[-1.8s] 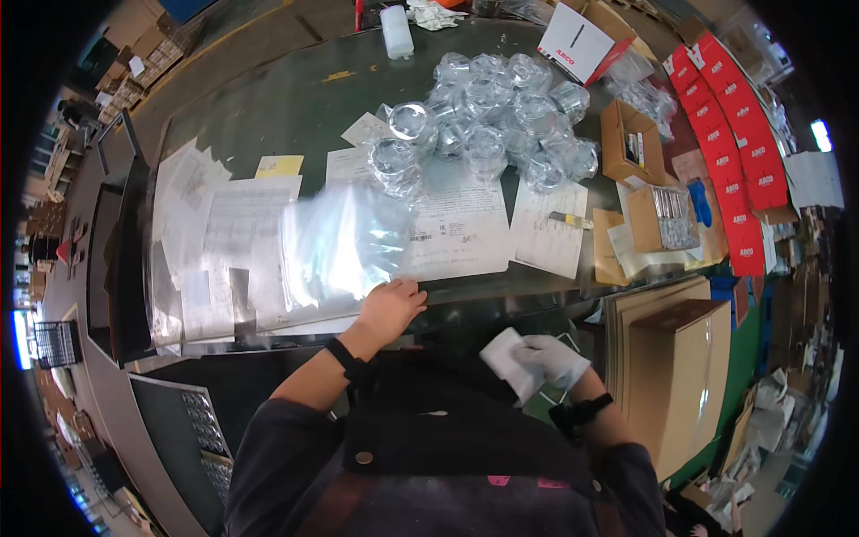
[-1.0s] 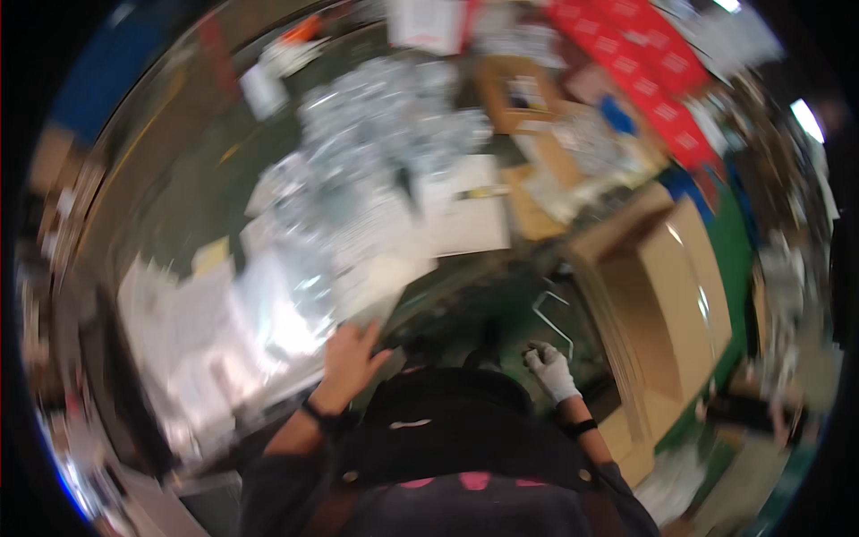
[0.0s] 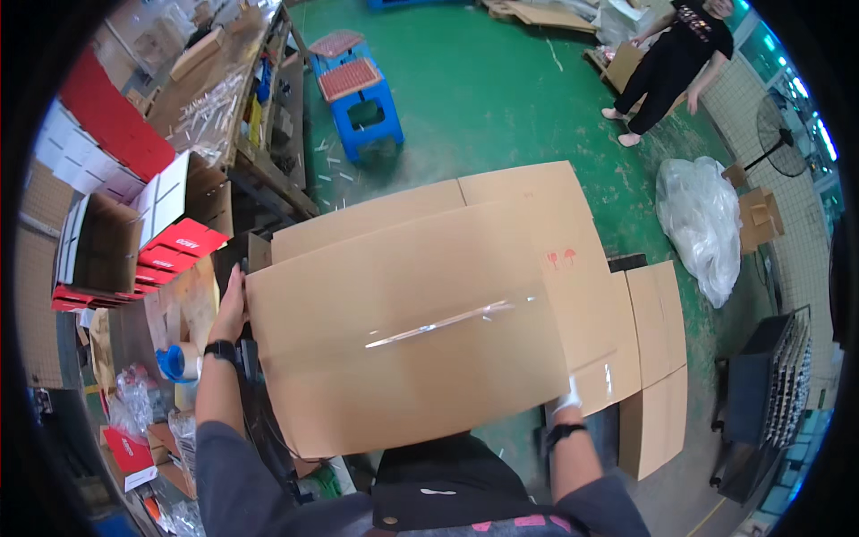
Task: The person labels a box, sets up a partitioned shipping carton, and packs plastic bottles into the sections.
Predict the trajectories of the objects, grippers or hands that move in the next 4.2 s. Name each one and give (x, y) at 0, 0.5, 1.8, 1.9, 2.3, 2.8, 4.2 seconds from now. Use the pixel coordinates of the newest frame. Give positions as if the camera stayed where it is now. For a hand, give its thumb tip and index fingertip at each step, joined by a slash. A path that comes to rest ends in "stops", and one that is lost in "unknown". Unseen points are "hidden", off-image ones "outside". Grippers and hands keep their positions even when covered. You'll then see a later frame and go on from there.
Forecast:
sealed brown carton: (403, 336) (400, 320) (434, 353) (463, 356) (496, 375) (594, 489) (627, 452)
left hand: (236, 269)/(247, 270) (242, 327)/(253, 331) (322, 197)/(314, 212) (377, 207)/(358, 218) (373, 209)/(361, 225) (531, 369)/(513, 368) (577, 425)/(573, 411)
right hand: (561, 356)/(540, 350) (580, 309)/(556, 298) (500, 421)/(483, 410) (509, 414)/(491, 404) (563, 433)/(553, 418) (592, 522)/(585, 509) (595, 483)/(596, 482)

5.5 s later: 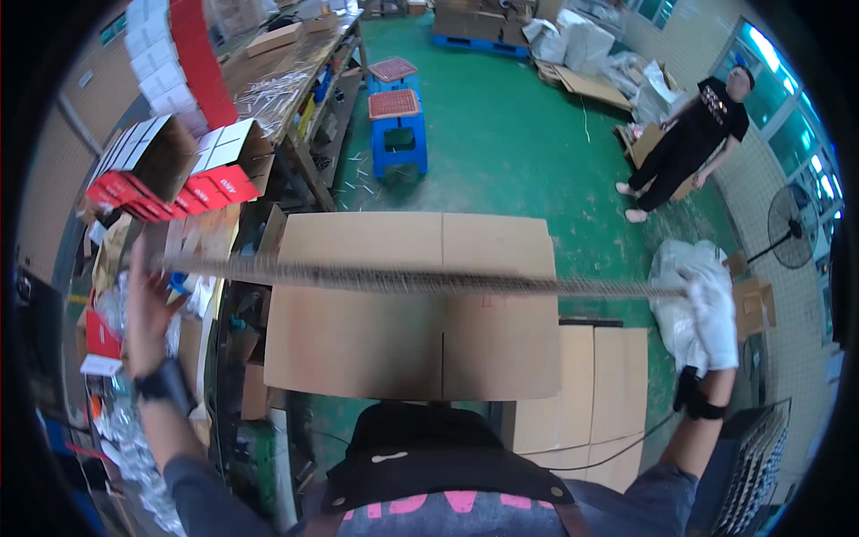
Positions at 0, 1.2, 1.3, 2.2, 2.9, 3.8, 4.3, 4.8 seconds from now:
large brown shipping carton: (423, 282) (402, 299) (419, 297) (401, 279) (411, 283) (368, 258) (366, 259) (313, 300)
left hand: (147, 250)/(167, 246) (257, 366)/(247, 289) (355, 374)/(326, 296) (330, 519)/(293, 411) (383, 355)/(393, 304) (292, 249)/(291, 230) (319, 243)/(312, 234) (303, 237)/(304, 229)
right hand: (692, 300)/(693, 287) (500, 315)/(521, 274) (461, 355)/(474, 310) (504, 134)/(514, 120) (507, 276)/(490, 246) (398, 206)/(397, 190) (199, 288)/(194, 263) unknown

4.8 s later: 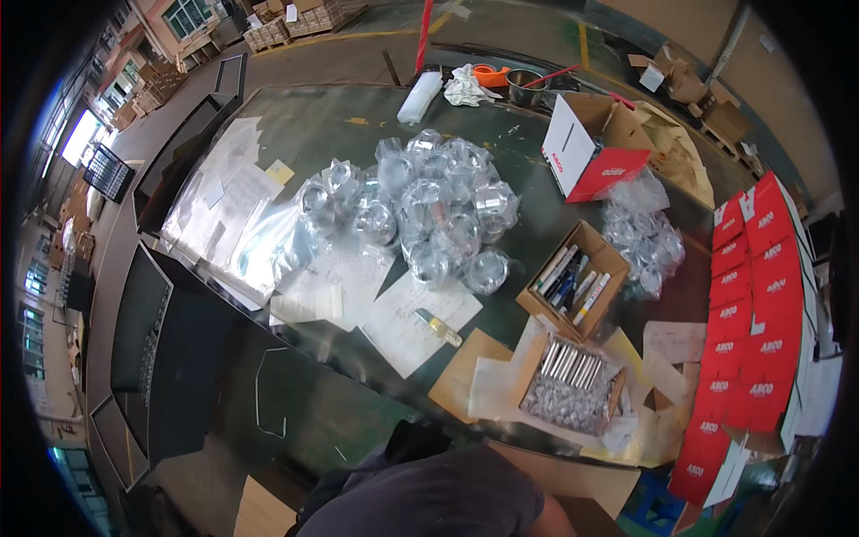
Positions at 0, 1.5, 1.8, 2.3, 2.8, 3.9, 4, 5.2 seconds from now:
large brown shipping carton: (570, 490) outside outside outside outside outside outside outside
blue tape dispenser: hidden outside outside outside outside hidden hidden (488, 329)
red and white ARCO box: (776, 396) (776, 396) (776, 396) (776, 396) (776, 396) (776, 396) (776, 396) (772, 454)
left hand: outside outside outside outside outside outside outside (481, 366)/(475, 318)

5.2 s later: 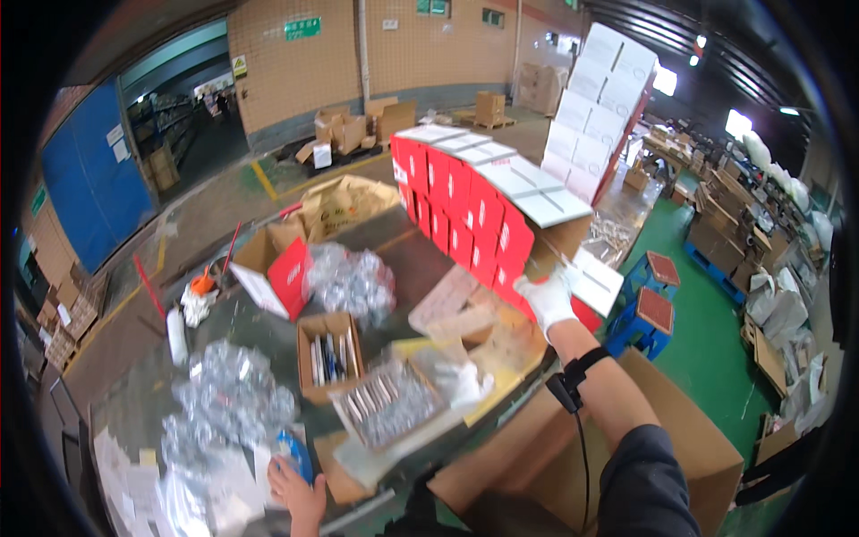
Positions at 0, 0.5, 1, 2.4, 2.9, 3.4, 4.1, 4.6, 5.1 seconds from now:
red and white ARCO box: (544, 239) (521, 241) (525, 246) (605, 170) (578, 160) (660, 424) (585, 436) stops
red and white ARCO box: (507, 215) (486, 205) (486, 209) (496, 204) (451, 273) (479, 218) (719, 346) (625, 470) (612, 466)
red and white ARCO box: (476, 191) (450, 176) (455, 176) (465, 211) (450, 325) (489, 287) (594, 312) (511, 282) (537, 267)
red and white ARCO box: (447, 172) (423, 157) (431, 162) hidden (439, 350) (467, 323) (488, 337) (488, 337) (501, 332)
red and white ARCO box: (416, 154) (395, 144) (404, 146) hidden (439, 369) (470, 348) (499, 381) stops
left hand: (318, 478)/(277, 460) (451, 160)/(403, 161) (444, 174)/(424, 186) (412, 186)/(427, 200) (409, 259)/(424, 301) (415, 181)/(408, 149) (616, 246)/(614, 173) (472, 322)/(473, 292) (477, 325)/(470, 277)
right hand: (516, 278)/(547, 261) (511, 273)/(519, 278) (501, 279)/(506, 279) (615, 190)/(626, 133) (625, 141)/(601, 123) (674, 396)/(678, 404) (790, 398)/(784, 375) (625, 453)/(631, 434) (561, 293)/(564, 285)

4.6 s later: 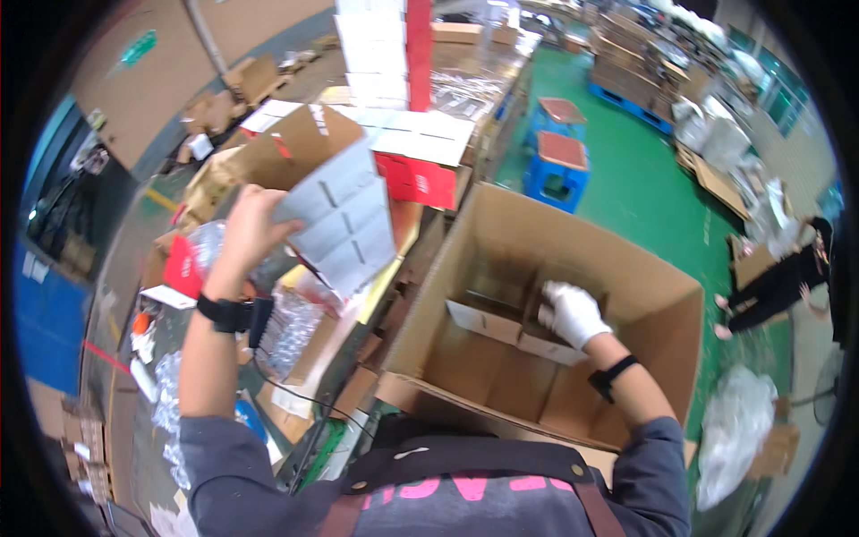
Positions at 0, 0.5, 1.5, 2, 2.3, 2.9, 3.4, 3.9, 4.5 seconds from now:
red and white ARCO box: (306, 175) (298, 151) (614, 322) (610, 317) (610, 317) (610, 317) (610, 317) (610, 317) (619, 343)
red and white ARCO box: (338, 231) (330, 223) (338, 221) (329, 214) (481, 184) (654, 352) (631, 366) (555, 362) (531, 389)
red and white ARCO box: (354, 264) (354, 264) (354, 264) (349, 292) (321, 275) (470, 265) (483, 320) (448, 347) (451, 352)
left hand: (289, 228)/(280, 201) (290, 229)/(249, 194) (294, 272)/(292, 233) (344, 290)/(329, 272) (313, 284)/(307, 271) (425, 333)/(429, 298) (477, 353)/(486, 339) (439, 401)/(442, 398) (522, 360)/(537, 324)
right hand: (542, 304)/(542, 281) (345, 161)/(353, 151) (617, 329)/(621, 317) (343, 233)/(354, 225) (633, 184)/(630, 154) (688, 403)/(697, 399) (693, 386)/(692, 380) (585, 428)/(586, 423) (611, 371)/(609, 375)

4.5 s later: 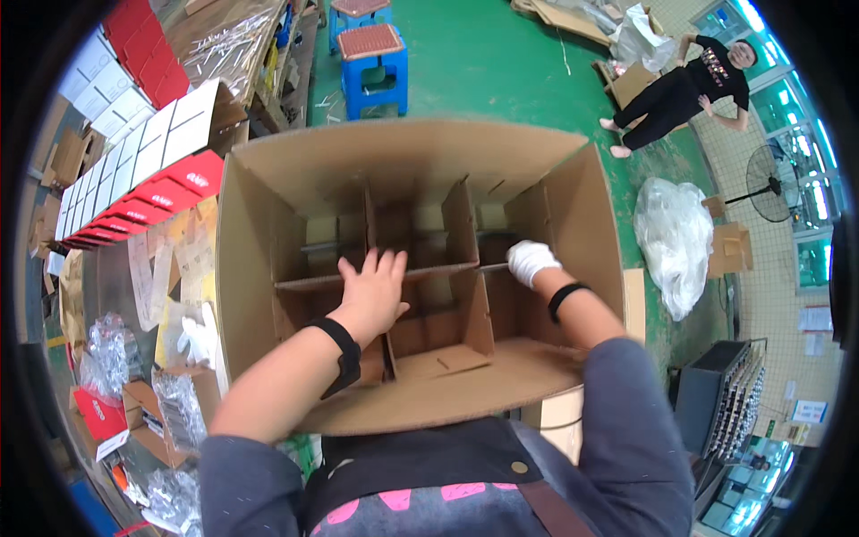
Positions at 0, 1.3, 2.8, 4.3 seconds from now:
large brown shipping carton: (423, 275) (423, 275) (371, 291) (333, 290)
red and white ARCO box: (510, 228) (499, 213) (484, 220) (497, 224)
red and white ARCO box: (204, 141) (204, 141) (204, 141) (510, 309)
left hand: (401, 305)/(397, 256) (170, 420)/(169, 378) (284, 435)/(280, 412) (274, 431)/(270, 414)
right hand: (515, 260)/(515, 263) (484, 277)/(490, 278) (484, 195)/(491, 199) (517, 327)/(519, 311)

